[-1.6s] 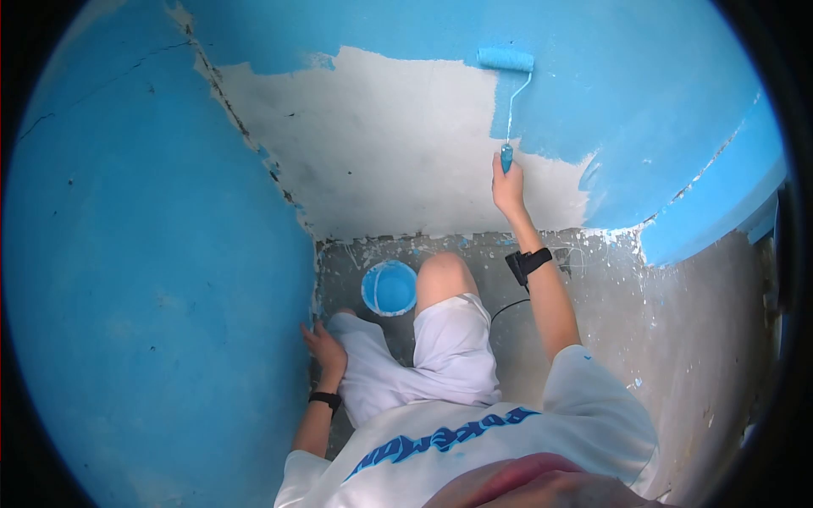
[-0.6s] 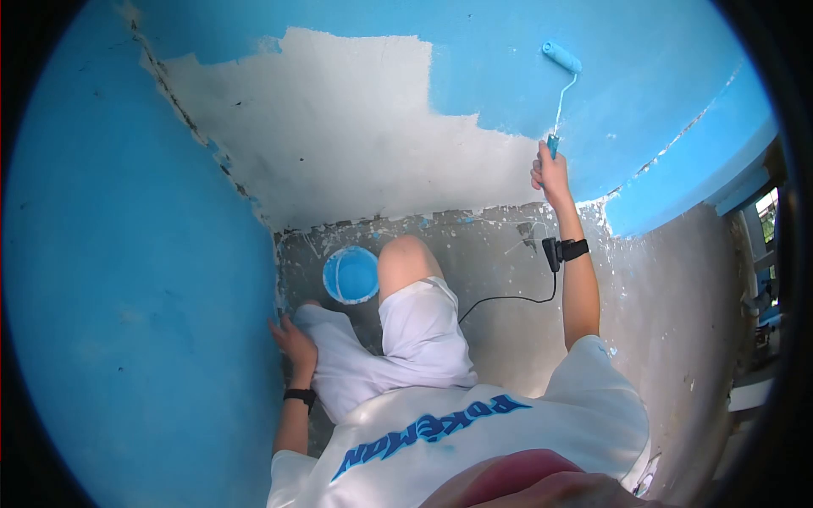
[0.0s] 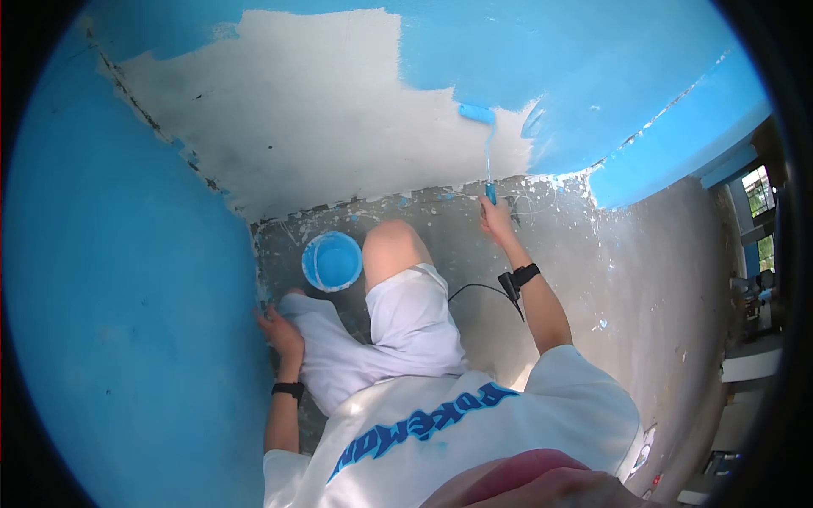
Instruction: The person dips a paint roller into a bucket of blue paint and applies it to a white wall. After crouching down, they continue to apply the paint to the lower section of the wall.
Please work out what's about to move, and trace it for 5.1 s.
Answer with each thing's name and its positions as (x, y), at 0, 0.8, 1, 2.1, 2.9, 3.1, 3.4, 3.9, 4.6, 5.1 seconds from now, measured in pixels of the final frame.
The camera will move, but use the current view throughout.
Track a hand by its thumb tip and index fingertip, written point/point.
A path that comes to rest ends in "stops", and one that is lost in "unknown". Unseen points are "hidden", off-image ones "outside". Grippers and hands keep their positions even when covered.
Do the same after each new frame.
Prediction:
small blue paint roller: (478, 114) (507, 126) (502, 129) (541, 129) (477, 137) (460, 148) (385, 205) (335, 258) stops
left hand: (282, 321)/(272, 306) (283, 327)/(270, 310) (282, 324)/(271, 308) (284, 326)/(273, 309) (284, 320)/(274, 302) (286, 326)/(273, 309) (295, 322)/(283, 302) (263, 311)/(251, 293) (293, 327)/(262, 319) (283, 336)/(259, 326)
right hand: (485, 195)/(490, 208) (478, 194)/(480, 203) (472, 192)/(476, 201) (510, 151)/(516, 158) (450, 202)/(457, 210) (464, 220)/(472, 228) (449, 249)/(462, 255) (405, 259)/(417, 258) (382, 260)/(385, 257) (372, 264)/(381, 263)

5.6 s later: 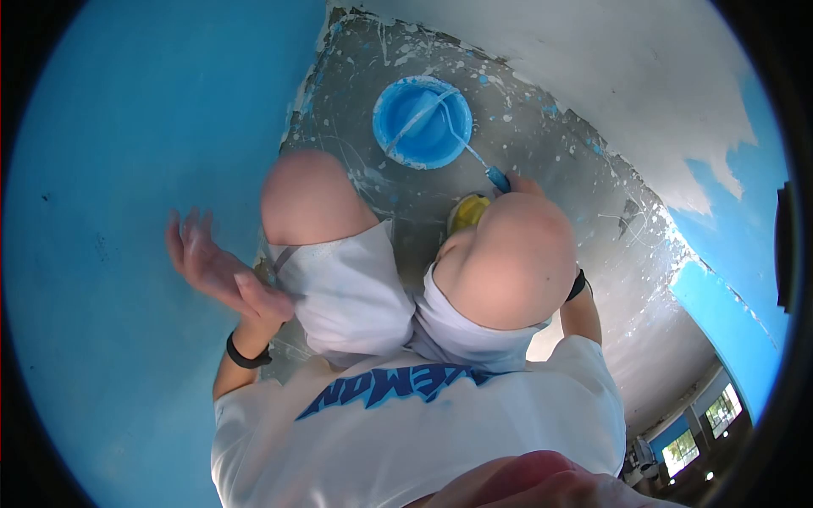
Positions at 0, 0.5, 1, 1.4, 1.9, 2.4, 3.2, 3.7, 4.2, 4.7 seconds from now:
small blue paint roller: (427, 110) (446, 121) (466, 117) (456, 127) (454, 121) (457, 123) (459, 120) (451, 114) (460, 109) (449, 111)
left hand: (246, 275)/(195, 229) (252, 253)/(204, 204) (247, 240)/(195, 200) (243, 199)/(184, 161) (243, 188)/(192, 151) (244, 184)/(193, 150) (251, 185)/(193, 160) stops
right hand: (498, 196)/(512, 196) (486, 214)/(499, 213) (471, 221)/(485, 221) (489, 213)/(503, 216) (489, 212)/(501, 217) (486, 214)/(497, 222) (486, 209)/(495, 219) (481, 200)/(490, 212) stops

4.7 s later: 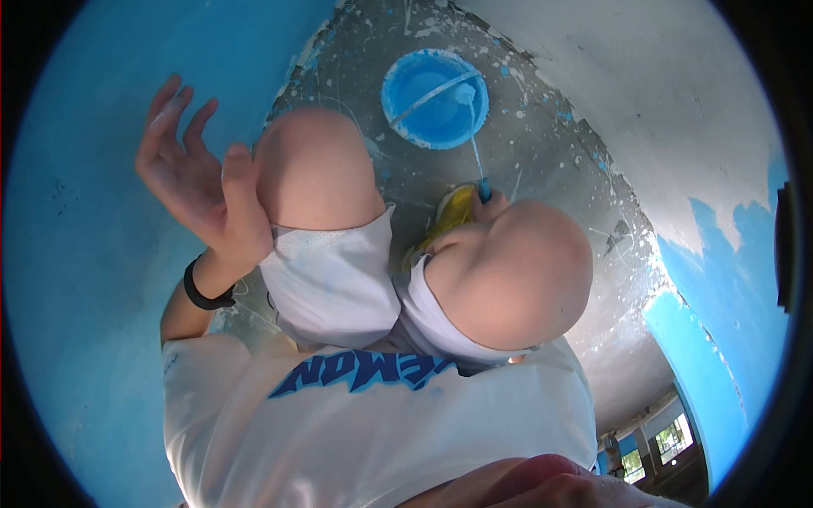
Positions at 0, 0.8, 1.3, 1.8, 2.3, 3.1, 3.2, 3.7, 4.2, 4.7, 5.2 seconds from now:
small blue paint roller: (462, 94) (462, 97) (460, 100) (465, 106) (461, 98) (474, 109) (493, 104) (568, 88) (692, 47) (725, 162) (700, 161)
left hand: (238, 138)/(171, 101) (243, 132)/(170, 97) (241, 132)/(166, 97) (242, 136)/(169, 99) (240, 138)/(169, 103) (230, 146)/(163, 113) (228, 147)/(161, 113) (234, 144)/(174, 101) (268, 121)/(225, 70) (348, 95)/(312, 32) (305, 133)/(252, 72)
right hand: (478, 188)/(484, 199) (481, 189)/(485, 196) (479, 192)/(484, 199) (479, 192)/(483, 198) (478, 195)/(484, 199) (455, 219)/(458, 221) (453, 223)/(457, 227) (528, 220)/(525, 232) (694, 226)/(699, 238) (683, 278)/(681, 280) (617, 180)/(599, 178)

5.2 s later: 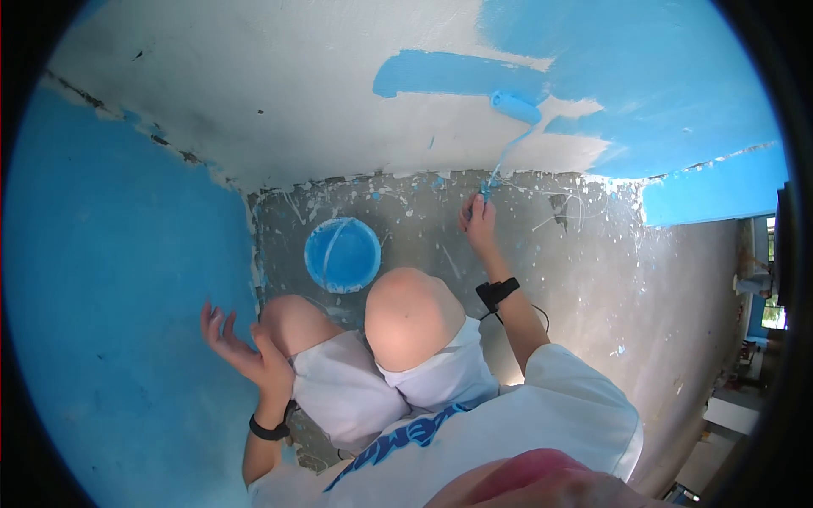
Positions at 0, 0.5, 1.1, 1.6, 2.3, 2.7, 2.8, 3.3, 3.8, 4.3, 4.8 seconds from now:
small blue paint roller: (516, 108) (603, 100) (633, 116) (530, 112) (634, 153) (584, 140) (549, 137) (591, 157) (618, 154) (537, 144) (610, 160)
left hand: (254, 326)/(220, 312) (251, 332)/(217, 320) (245, 325)/(217, 312) (240, 327)/(215, 316) (240, 327)/(215, 314) (245, 316)/(220, 303) (247, 313)/(223, 301) (245, 320)/(220, 308) (245, 316)/(221, 303) stops
right hand: (481, 195)/(474, 206) (542, 166)/(519, 174) (590, 160)/(572, 166) (502, 199)/(484, 215) (612, 158)/(605, 162) (540, 182)/(520, 190) (507, 196)/(485, 208) (577, 171)/(576, 181) (588, 176)/(576, 181) (507, 208)/(489, 221) (590, 173)/(582, 181)

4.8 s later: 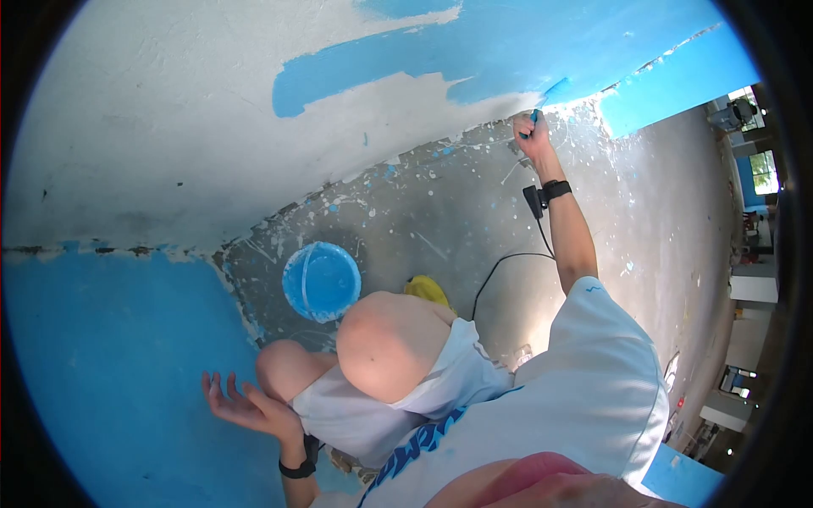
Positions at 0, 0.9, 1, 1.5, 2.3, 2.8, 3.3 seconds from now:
small blue paint roller: (555, 90) (549, 101) (538, 102) (457, 101) outside (447, 53) (455, 11)
left hand: (242, 384)/(217, 380) (239, 399)/(216, 395) (239, 397)/(216, 392) (244, 389)/(221, 385) (250, 395)/(223, 387) (251, 378)/(224, 370) (252, 398)/(224, 393)
right hand: (539, 110)/(533, 121) (532, 112)/(532, 122) (526, 116)/(526, 127) (442, 183)/(428, 207) (525, 86)/(510, 115) (447, 167)/(450, 184) (457, 146)/(457, 169)

